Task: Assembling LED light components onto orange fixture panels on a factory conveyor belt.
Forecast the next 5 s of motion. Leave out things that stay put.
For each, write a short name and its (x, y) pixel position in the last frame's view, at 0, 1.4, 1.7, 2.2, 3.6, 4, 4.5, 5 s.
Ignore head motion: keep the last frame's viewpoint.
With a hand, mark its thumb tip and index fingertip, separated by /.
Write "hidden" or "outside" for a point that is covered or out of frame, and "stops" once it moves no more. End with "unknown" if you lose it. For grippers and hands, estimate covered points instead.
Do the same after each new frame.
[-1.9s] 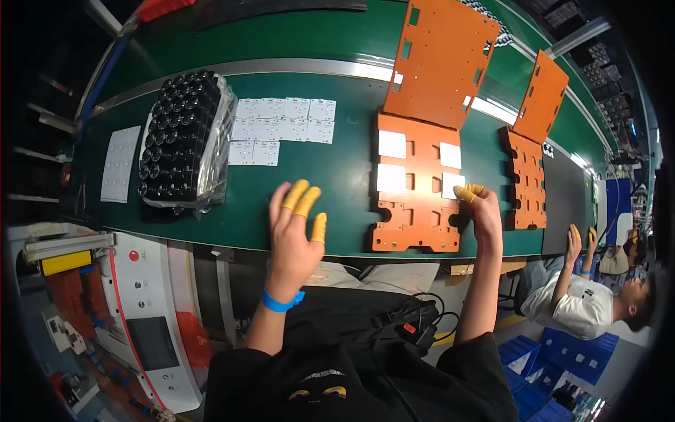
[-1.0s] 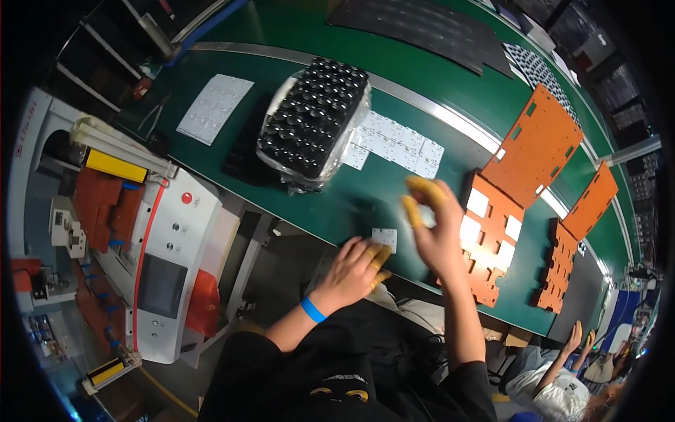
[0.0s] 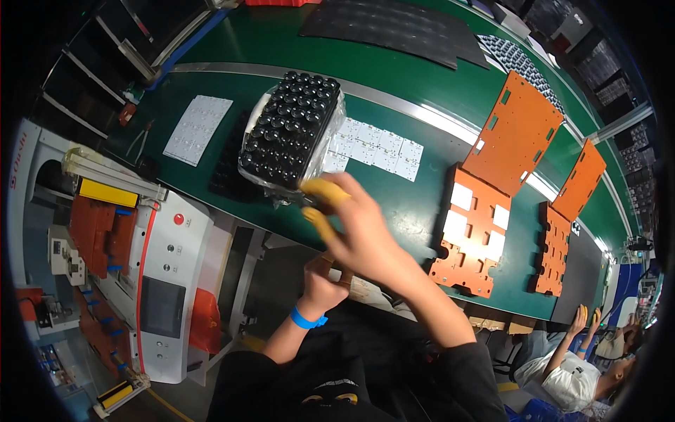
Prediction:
white square LED board: hidden (435, 273) (436, 284) (456, 288) (446, 253) stops
white square LED board: (335, 162) (335, 162) (335, 162) (335, 162) (335, 162) (334, 164) (388, 233) (368, 233)
small black round lens: (309, 200) (428, 283) (427, 292) (447, 296) hidden hidden hidden hidden
left hand: (349, 261)/(347, 248) (417, 280)/(422, 267) (416, 289)/(423, 274) (431, 308)/(441, 287) (388, 207)/(373, 190) (360, 211)/(346, 183) (387, 263)/(389, 240) (367, 279)/(372, 259)
right hand: (315, 211)/(309, 186) (426, 292)/(434, 279) (423, 299)/(434, 285) (438, 298)/(449, 296) (417, 303)/(417, 301) (374, 281)/(373, 275) (289, 190)/(284, 167) (247, 174)/(252, 159)

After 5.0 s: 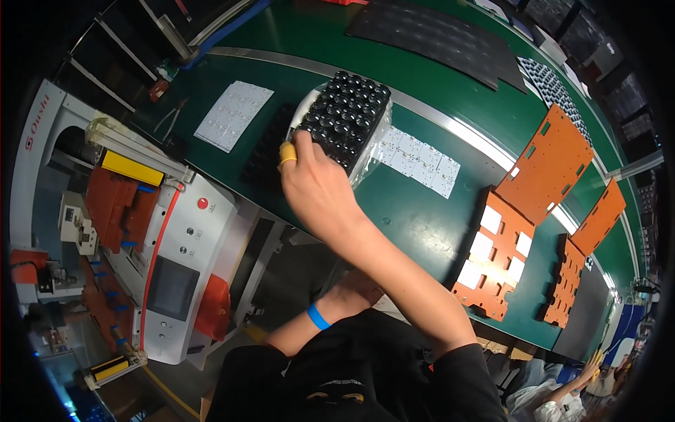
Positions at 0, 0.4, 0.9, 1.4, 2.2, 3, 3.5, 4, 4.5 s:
white square LED board: (398, 244) (383, 242) (397, 281) (438, 299) (450, 298) (451, 327) (432, 356) (503, 306) (496, 296)
small black round lens: (296, 138) (371, 279) (438, 313) (440, 313) (445, 311) hidden hidden hidden hidden
left hand: (389, 288)/(397, 269) (371, 281)/(377, 256) (381, 287)/(390, 280) (422, 301)/(429, 284) (433, 303)/(440, 286) (436, 339)/(446, 321) (418, 345)/(433, 355) (431, 284)/(440, 247) (409, 248)/(412, 222)
right hand: (288, 169)/(296, 155) (372, 287)/(368, 262) (433, 324)/(445, 310) (433, 327)/(449, 312) (439, 322)/(454, 310) (441, 345)/(450, 329) (432, 356)/(423, 344) (501, 307)/(497, 312) (498, 297)/(494, 301)

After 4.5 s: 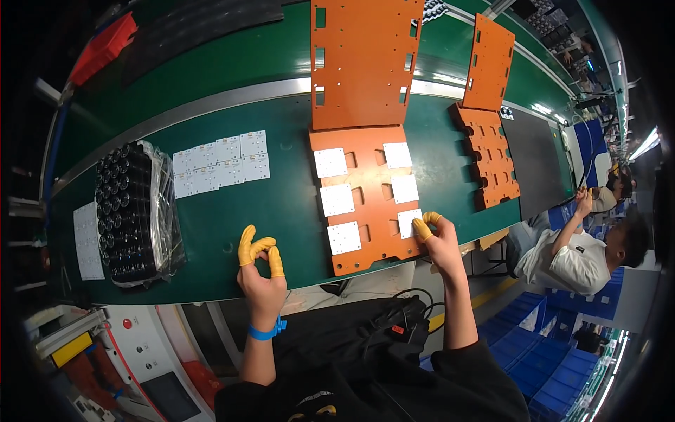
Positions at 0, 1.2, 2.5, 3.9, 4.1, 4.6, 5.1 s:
orange hinged fixture: (361, 137) (363, 201) (515, 306) (603, 231) stops
orange hinged fixture: (482, 115) (482, 115) (482, 115) (457, 120) (414, 124) (356, 130) (334, 142)
white square LED board: (255, 168) (255, 168) (255, 168) (255, 168) (255, 168) (260, 181) (268, 270)
left hand: (274, 250)/(254, 227) (285, 249)/(275, 226) (279, 250)/(275, 229) (309, 254)/(295, 235) (304, 249)/(297, 234) (290, 215)/(275, 187) (289, 289)/(281, 270)
right hand: (414, 222)/(414, 226) (447, 238)/(443, 237) (508, 321)/(499, 320) (463, 168)/(472, 158) (428, 181)/(441, 163) (373, 196)/(390, 168) (328, 199)/(337, 166)

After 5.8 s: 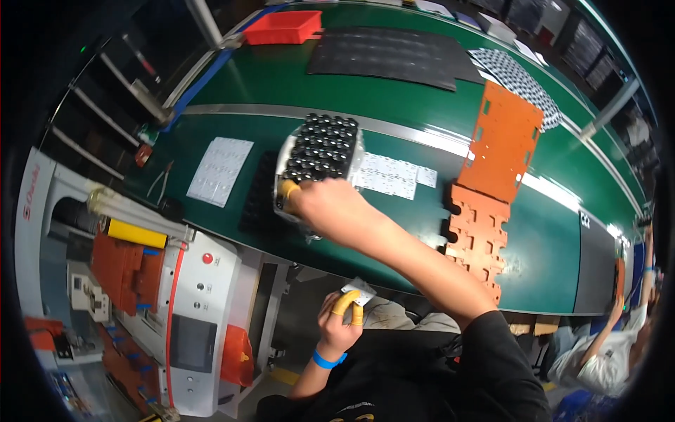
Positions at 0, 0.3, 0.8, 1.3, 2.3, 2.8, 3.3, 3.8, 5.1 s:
white square LED board: (359, 291) (393, 272) (472, 288) (472, 291) (455, 221) (454, 211) stops
white square LED board: (405, 189) (405, 189) (405, 189) (405, 189) (405, 189) (405, 189) (405, 189) hidden (410, 282)
small black round lens: (287, 198) (429, 273) (461, 302) (462, 302) hidden hidden hidden hidden hidden
left hand: (361, 302)/(356, 294) (385, 282)/(381, 266) (450, 299)/(456, 280) (454, 312)/(456, 286) (444, 228)/(435, 224) (448, 215)/(436, 216) (426, 208)/(419, 196) (409, 286)/(408, 270) (400, 295)/(399, 282)
right hand: (305, 214)/(301, 204) (423, 286)/(426, 267) (455, 314)/(468, 300) (466, 305)/(467, 299) (484, 267)/(477, 271) (467, 273)/(470, 270) (470, 269)/(471, 268) (360, 213)/(355, 195) (465, 297)/(457, 290)

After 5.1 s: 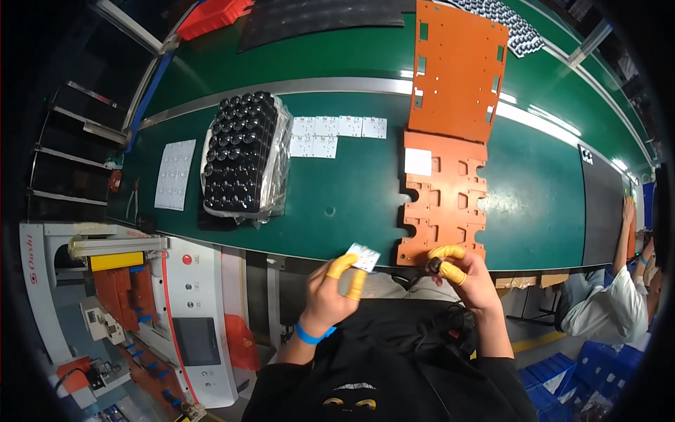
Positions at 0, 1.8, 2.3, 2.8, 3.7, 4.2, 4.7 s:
white square LED board: (363, 257) (424, 316) (478, 171) stops
white square LED board: (325, 147) (325, 147) (325, 147) (341, 190) (324, 272) (326, 247) (409, 257)
small black round lens: hidden hidden hidden hidden (218, 175) (363, 244) (414, 268)
left hand: (359, 271)/(353, 258) (414, 320)/(418, 303) (348, 207)/(333, 177) (354, 216)/(341, 195) (334, 281)/(333, 270) (338, 259)/(322, 235) (400, 269)/(405, 248)
right hand: (436, 267)/(426, 259) (433, 299)/(413, 303) (484, 170)/(486, 182) (482, 169)/(485, 179) (231, 182)/(227, 176) (364, 261)/(360, 238) (415, 281)/(422, 262)

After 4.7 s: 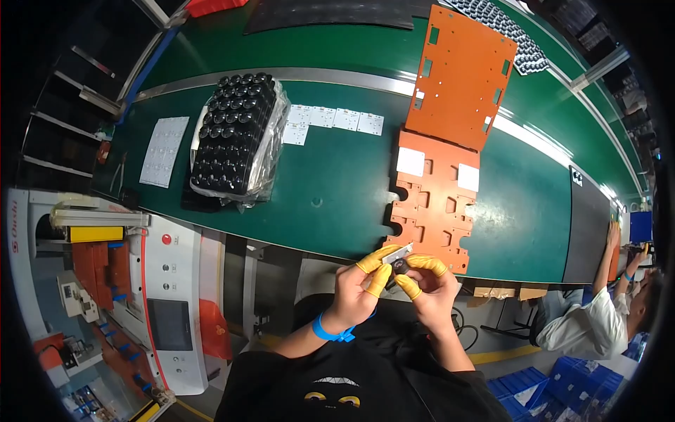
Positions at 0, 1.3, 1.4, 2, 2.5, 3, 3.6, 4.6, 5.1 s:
white square LED board: (398, 253) (424, 241) (422, 226) (406, 195) stops
white square LED board: (295, 134) (295, 134) (295, 134) (295, 134) (295, 134) (303, 180) (315, 242) (411, 258) (417, 262)
small black round lens: (400, 267) (411, 243) (410, 226) hidden hidden hidden hidden hidden hidden
small black round lens: hidden hidden hidden hidden hidden hidden (234, 129) (403, 271) (412, 274)
left hand: (386, 266)/(393, 245) (409, 250)/(407, 229) (411, 233)/(407, 216) (400, 197)/(389, 205) (351, 164)/(329, 146) (344, 236)/(336, 214) (310, 262)/(320, 246) (390, 269)/(395, 250) (406, 285)/(404, 255)
right hand: (400, 280)/(408, 261) (431, 256)/(420, 258) (435, 247)/(423, 244) (439, 232)/(434, 234) (436, 231)/(432, 228) (251, 166)/(245, 148) (235, 153)/(233, 140) (399, 283)/(412, 269) (412, 279)/(418, 266)

